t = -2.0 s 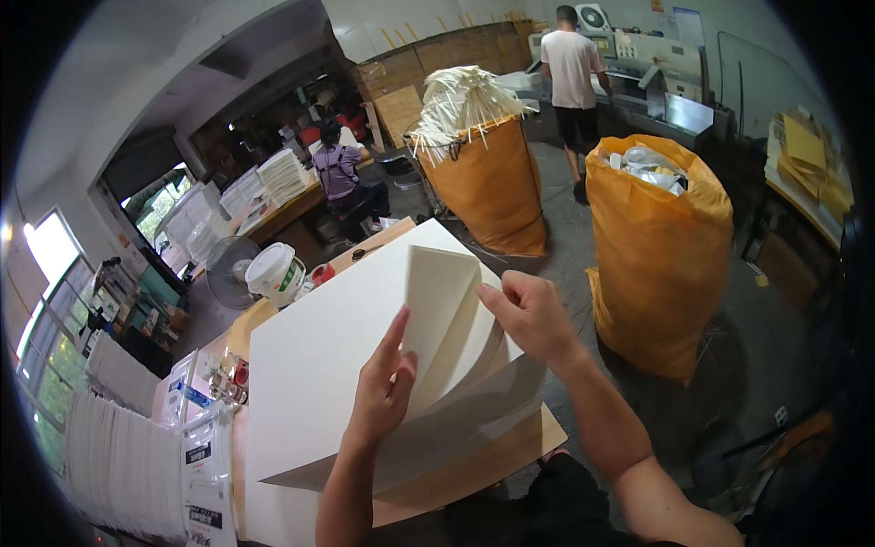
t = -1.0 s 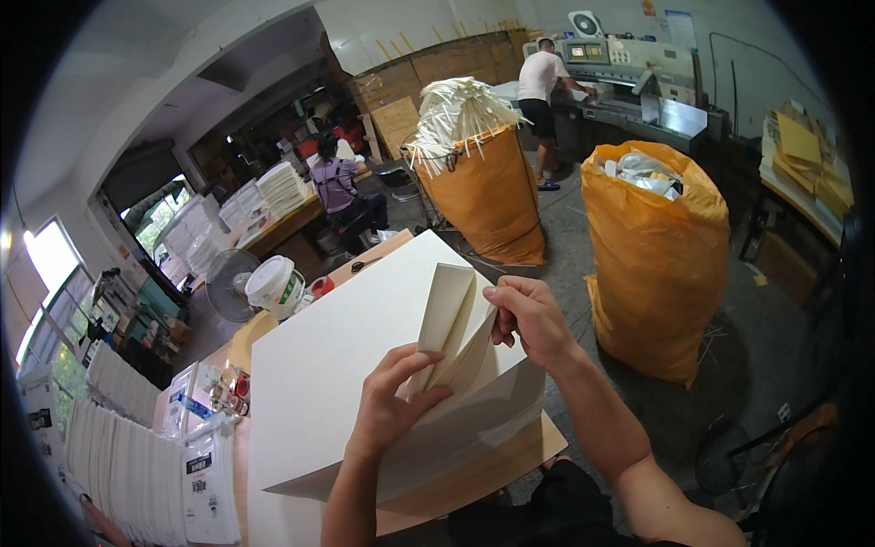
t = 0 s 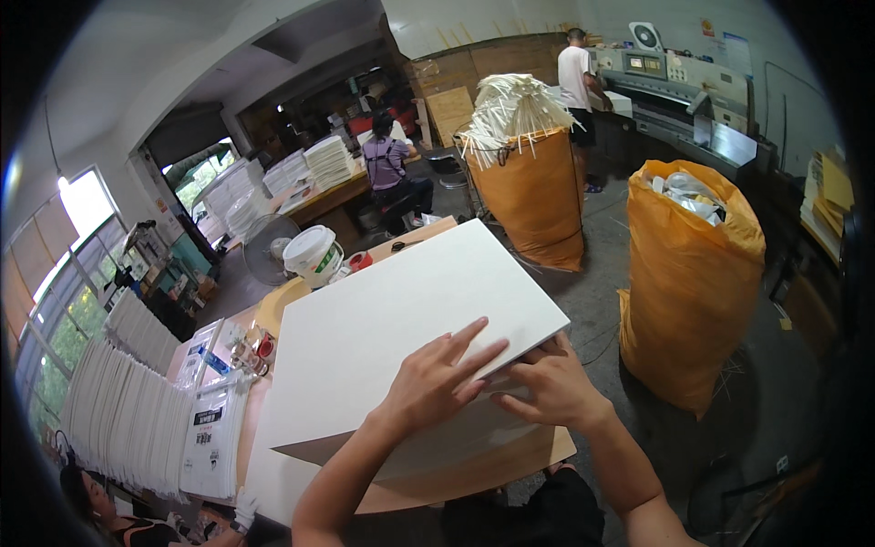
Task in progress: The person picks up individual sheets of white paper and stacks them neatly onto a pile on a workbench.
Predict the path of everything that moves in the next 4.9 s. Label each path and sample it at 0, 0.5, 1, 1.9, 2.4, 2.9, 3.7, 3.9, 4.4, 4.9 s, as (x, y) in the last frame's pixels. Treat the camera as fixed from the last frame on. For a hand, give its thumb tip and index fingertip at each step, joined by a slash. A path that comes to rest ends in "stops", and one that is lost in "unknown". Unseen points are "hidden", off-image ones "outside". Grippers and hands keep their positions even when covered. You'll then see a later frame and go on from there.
bundle of white paper sheets: (396, 325) (407, 325) (405, 310) (408, 310) (408, 310) (409, 310) (409, 309) (408, 310) (419, 310) (408, 313)
left hand: (480, 384)/(497, 339) (474, 362)/(478, 316) (467, 354)/(486, 338) (465, 359)/(489, 332) (476, 378)/(486, 334) (473, 367)/(489, 335) (479, 377)/(494, 336) (476, 373)/(492, 334) (479, 369)/(489, 313) (477, 349)/(502, 306)
right hand: (497, 400)/(497, 366) (550, 334)/(572, 344) (531, 292)/(540, 315) (545, 280)/(550, 319) (531, 285)/(541, 311) (532, 286)/(543, 313) (535, 289)/(545, 314) (550, 304)/(558, 323) (494, 385)/(495, 357) (535, 316)/(557, 330)

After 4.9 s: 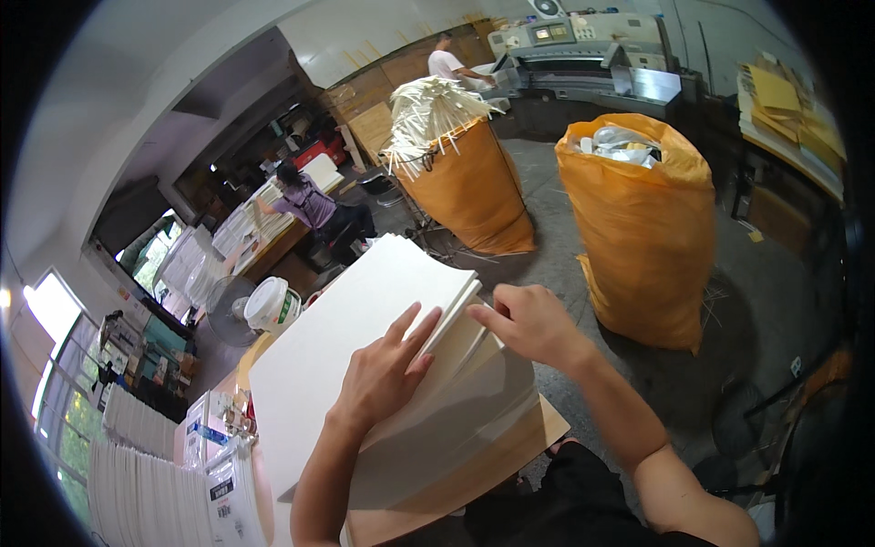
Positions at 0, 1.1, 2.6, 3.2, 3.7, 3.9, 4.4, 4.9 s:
left hand: (429, 359)/(438, 312) (418, 368)/(441, 335) (431, 375)/(445, 341) (438, 391)/(458, 348) (439, 373)/(423, 317) (441, 371)/(436, 314) (426, 357)/(442, 338) (437, 386)/(441, 339)
right hand: (476, 312)/(504, 320) (467, 298)/(484, 323) (470, 291)/(480, 314) (469, 392)/(457, 369) (496, 344)/(496, 332) (497, 332)/(523, 333) (469, 293)/(484, 316) (475, 294)/(491, 320)

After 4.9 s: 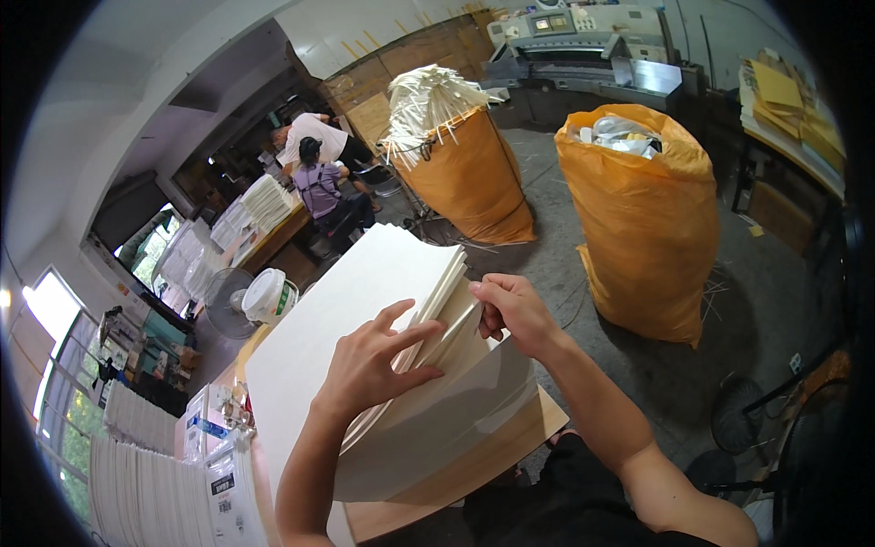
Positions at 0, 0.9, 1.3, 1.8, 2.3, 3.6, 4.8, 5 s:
bundle of white paper sheets: (347, 325) (352, 324) (352, 326) (352, 324) (347, 326) (360, 386) (299, 540) (333, 533)
left hand: (434, 376)/(437, 328) (427, 369)/(438, 332) (434, 367)/(442, 331) (419, 354)/(438, 326) (434, 374)/(441, 332) (334, 530)/(317, 517) outside outside
right hand: (471, 282)/(488, 309) (475, 281)/(491, 308) (467, 281)/(482, 304) (468, 285)/(480, 309) (483, 293)/(491, 310) (478, 392)/(479, 358) (347, 523)/(343, 513) (376, 516)/(377, 508)

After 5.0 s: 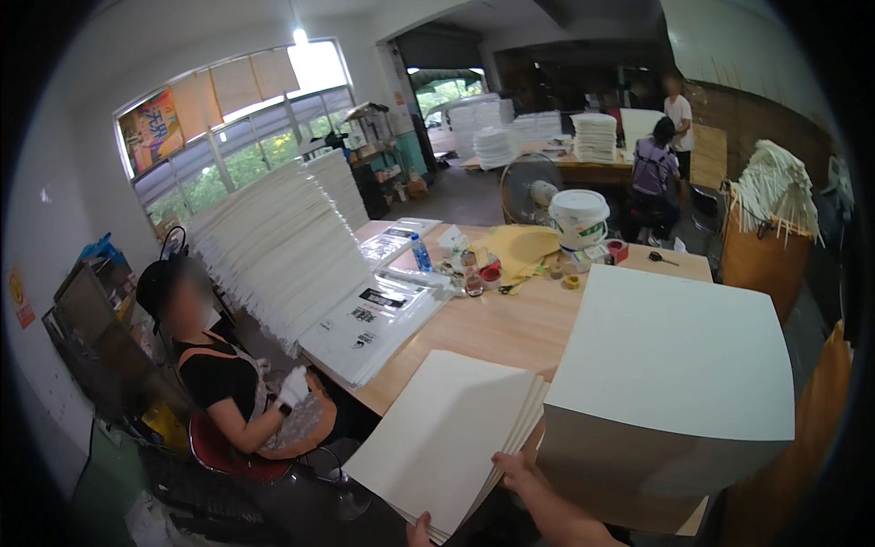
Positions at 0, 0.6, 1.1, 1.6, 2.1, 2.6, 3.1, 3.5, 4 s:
bundle of white paper sheets: (448, 435) (466, 377) (511, 390) stops
left hand: (428, 511)/(424, 504) (431, 444)/(435, 438) (532, 387)/(536, 368) (696, 398)/(701, 365) (738, 415)/(739, 409) (740, 416)/(748, 402) (731, 439)/(746, 398) (728, 435)/(741, 389) (734, 438)/(750, 405)
right hand: (490, 456)/(496, 449) (650, 525)/(644, 528) (793, 439)/(788, 420) (784, 439)/(783, 419) (784, 436)/(784, 450) (812, 385)/(807, 408) (807, 371)/(804, 393) (817, 362)/(799, 392) (808, 369)/(802, 393)

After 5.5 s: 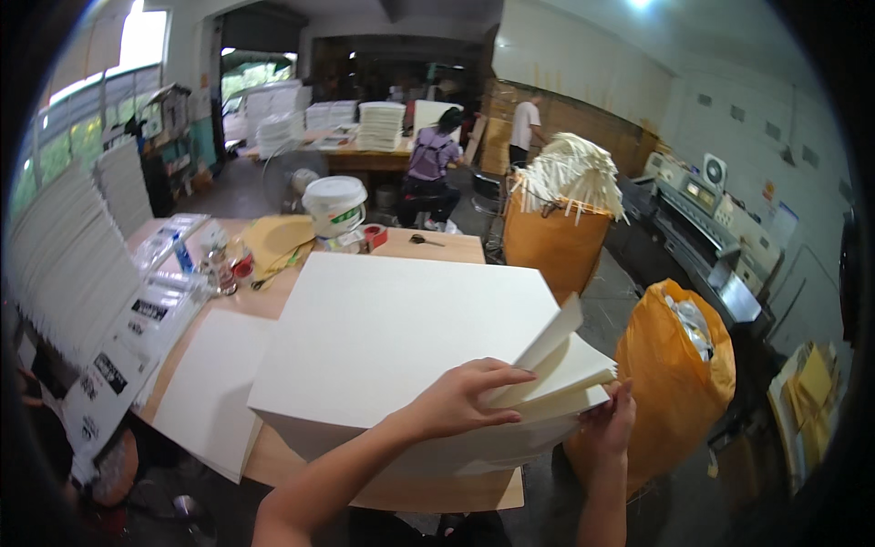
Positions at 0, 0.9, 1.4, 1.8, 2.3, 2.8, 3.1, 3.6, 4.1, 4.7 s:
bundle of white paper sheets: (417, 339) (435, 345) (450, 333) (448, 333) (456, 334) (445, 334) (451, 335) (451, 329) (474, 326) (445, 299)
left hand: (518, 420)/(535, 378) (487, 373)/(507, 344) (476, 417)/(497, 380) (471, 380)/(495, 360) (476, 416)/(499, 377) (478, 420)/(506, 385) (482, 410)/(510, 375) (490, 394)/(523, 367) (493, 384)/(524, 379) (461, 372)/(483, 362)
right hand: (636, 381)/(609, 404) (575, 350)/(579, 376) (583, 339)/(583, 368) (573, 340)/(570, 367) (605, 342)/(586, 376) (495, 434)/(508, 407) (490, 435)/(499, 408) (568, 392)/(575, 407) (573, 360)/(568, 389) (547, 368)/(545, 376)

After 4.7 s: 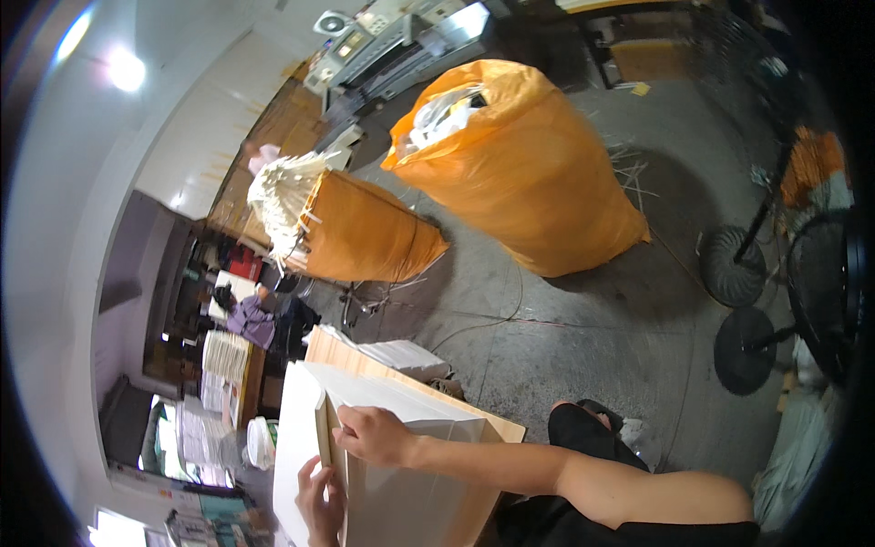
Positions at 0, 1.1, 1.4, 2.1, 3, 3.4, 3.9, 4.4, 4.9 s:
bundle of white paper sheets: (301, 449) (287, 476) (285, 475) (290, 477) (291, 480) (290, 476) (302, 470) (301, 473) (290, 475)
left hand: (334, 482)/(327, 468) (363, 490)/(335, 461) (350, 488)/(335, 459) (364, 490)/(337, 461) (350, 479)/(327, 458) (361, 486)/(338, 463) (372, 482)/(339, 451) (357, 468)/(325, 442) (352, 474)/(340, 455)
right hand: (337, 430)/(350, 427) (319, 415)/(336, 426) (319, 415)/(340, 426) (329, 411)/(348, 424) (328, 413)/(348, 423) (324, 410)/(347, 421) (377, 482)/(364, 457) (379, 419)/(401, 405) (326, 412)/(347, 422)

